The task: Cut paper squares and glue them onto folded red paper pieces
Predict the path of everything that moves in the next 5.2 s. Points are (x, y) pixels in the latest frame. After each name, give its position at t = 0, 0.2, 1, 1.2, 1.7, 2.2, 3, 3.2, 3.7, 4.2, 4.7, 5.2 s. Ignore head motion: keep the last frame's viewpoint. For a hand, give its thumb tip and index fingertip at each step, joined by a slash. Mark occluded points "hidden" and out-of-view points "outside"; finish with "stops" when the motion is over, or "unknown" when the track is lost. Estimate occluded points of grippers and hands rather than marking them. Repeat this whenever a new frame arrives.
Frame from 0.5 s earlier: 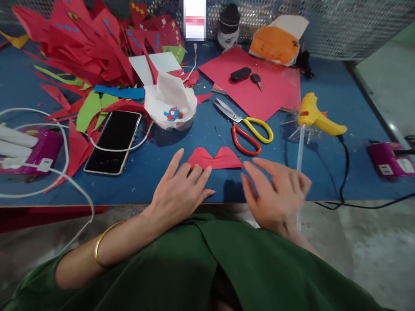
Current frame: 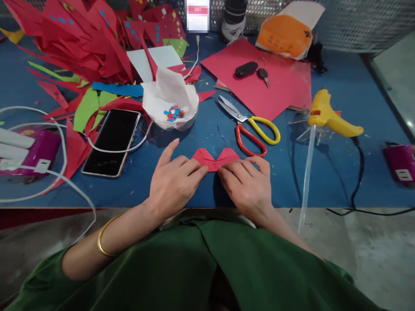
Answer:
left hand: (202, 169)/(208, 171) (203, 169)/(208, 172) (207, 163)/(206, 170) (207, 163)/(206, 170) (206, 166)/(210, 166) (216, 184)/(217, 167) (216, 184)/(218, 165) (217, 183)/(218, 166) (220, 186)/(219, 165) (229, 192)/(231, 164) (230, 192)/(232, 165) (228, 192)/(229, 167)
right hand: (225, 171)/(218, 171) (224, 171)/(219, 171) (220, 163)/(221, 167) (219, 163)/(222, 166) (219, 163)/(222, 165) (225, 163)/(227, 166) (240, 165)/(238, 165) (242, 164)/(241, 165) (242, 160)/(244, 164) (242, 161)/(244, 163) (252, 169)/(253, 153) (240, 188)/(242, 168)

